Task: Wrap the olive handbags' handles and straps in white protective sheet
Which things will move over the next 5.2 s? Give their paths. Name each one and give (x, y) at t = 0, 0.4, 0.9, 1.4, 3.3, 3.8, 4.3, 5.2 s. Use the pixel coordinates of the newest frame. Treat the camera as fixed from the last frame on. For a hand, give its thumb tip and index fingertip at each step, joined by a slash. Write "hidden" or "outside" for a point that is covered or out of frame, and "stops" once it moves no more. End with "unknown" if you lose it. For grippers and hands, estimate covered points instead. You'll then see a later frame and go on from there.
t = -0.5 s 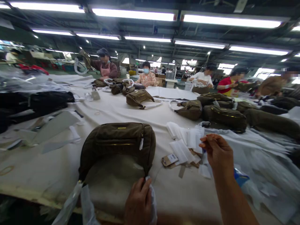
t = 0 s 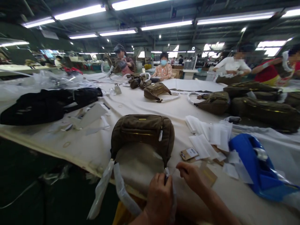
left hand: (167, 185)/(171, 179) (169, 186)/(171, 173) (171, 188)/(173, 179) (159, 172)/(162, 176) unknown
right hand: (181, 169)/(177, 170) (182, 168)/(177, 169) (177, 172)/(172, 173) (174, 171)/(170, 173) (178, 171)/(173, 171) unknown

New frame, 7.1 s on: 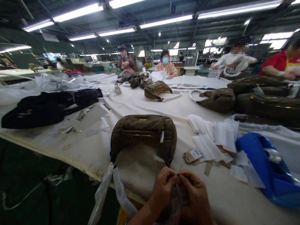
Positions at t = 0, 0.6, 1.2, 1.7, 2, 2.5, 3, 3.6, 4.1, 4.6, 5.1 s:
olive handbag with wrapped handle: (143, 132) (143, 132) (145, 134) (145, 133) (146, 132) (144, 130) (147, 144) (150, 136) (139, 140) (132, 144) (125, 155)
brown cardboard hang tag: (181, 197) (180, 196) (184, 195) hidden hidden hidden (213, 142) hidden hidden hidden hidden
left hand: (175, 176)/(176, 181) (176, 179)/(178, 184) (169, 180)/(174, 169) (102, 179)/(117, 166) (101, 180)/(116, 171) (106, 166)/(114, 164) (103, 130)/(112, 114) (110, 118)/(109, 115) (119, 118)/(118, 115) (120, 130)/(124, 124) (121, 138)/(130, 127)
right hand: (181, 177)/(180, 175) (179, 178)/(177, 180) (185, 172)/(185, 168) unknown

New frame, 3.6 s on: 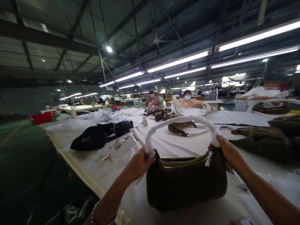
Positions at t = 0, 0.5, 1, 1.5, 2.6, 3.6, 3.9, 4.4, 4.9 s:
olive handbag with wrapped handle: (187, 181) (181, 184) (179, 189) (176, 200) (186, 199) (194, 198) (196, 203) (202, 207) (198, 212)
white protective sheet strip: hidden hidden hidden hidden (249, 219) (264, 213) (267, 216) (206, 182) (209, 204)
left hand: (153, 156)/(151, 152) (162, 158)/(161, 154) (168, 172)/(169, 166) (169, 179)/(174, 169) (175, 188)/(172, 168) (175, 184)/(168, 175) (174, 187)/(171, 174) (181, 194)/(184, 181) (182, 194)/(187, 181)
right hand: (218, 137)/(210, 145) (172, 146)/(174, 141) (171, 134)/(180, 148) (173, 139)/(185, 159) (173, 179)/(171, 180) outside (272, 219)/outside (203, 175)/(198, 173) (208, 170)/(192, 180)

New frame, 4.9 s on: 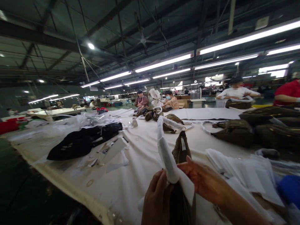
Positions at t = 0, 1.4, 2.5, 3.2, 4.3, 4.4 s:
olive handbag with wrapped handle: (180, 197) (194, 204) (206, 217) (195, 210) (195, 210) (195, 213)
white protective sheet strip: (186, 186) (188, 179) (195, 189) (196, 188) (196, 182) (194, 182)
right hand: (187, 160)/(176, 170) (191, 176)/(183, 175) (193, 196)/(190, 186) (194, 169)/(181, 166) (193, 179)/(193, 181) (192, 180)/(193, 184)

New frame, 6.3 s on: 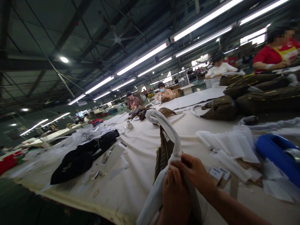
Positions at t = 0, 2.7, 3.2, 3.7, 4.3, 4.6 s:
olive handbag with wrapped handle: (171, 181) (185, 192) (177, 201) (172, 193) (167, 180) (166, 176)
white protective sheet strip: (175, 160) (176, 161) (173, 161) (170, 160) (161, 161) (158, 161)
piece of clear tape: hidden hidden (184, 168) (175, 162) hidden hidden
left hand: (178, 181)/(177, 165) (177, 164)/(175, 170) (175, 165)/(173, 169) (173, 165)/(172, 167) (159, 164)/(166, 157) (157, 163)/(164, 158)

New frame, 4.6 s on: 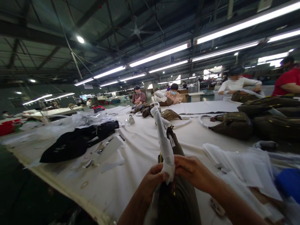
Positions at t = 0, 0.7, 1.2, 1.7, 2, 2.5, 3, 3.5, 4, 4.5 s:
olive handbag with wrapped handle: (178, 195) (177, 196) (177, 192) (168, 174) (162, 182) (154, 196) (148, 190) (150, 200) (146, 200) (145, 208)
white protective sheet strip: (168, 172) (173, 173) (169, 175) (148, 167) (133, 164) (127, 155) (126, 156) (124, 159) (123, 159) (126, 163)
left hand: (168, 175)/(174, 169) (177, 180)/(172, 156) (173, 198)/(159, 166) (193, 217)/(188, 198) (163, 210)/(168, 211) (135, 214)/(140, 199) (189, 152)/(188, 154) (191, 163)/(189, 152) (187, 159)/(189, 160) (192, 169)/(193, 168)
right hand: (175, 169)/(169, 169) (184, 160)/(175, 158) (177, 180)/(172, 164) (183, 191)/(181, 181) (190, 179)/(190, 171) (186, 175)/(185, 164) (189, 183)/(187, 171) (193, 141)/(188, 136) (186, 139)/(184, 139) (188, 130)/(182, 135)

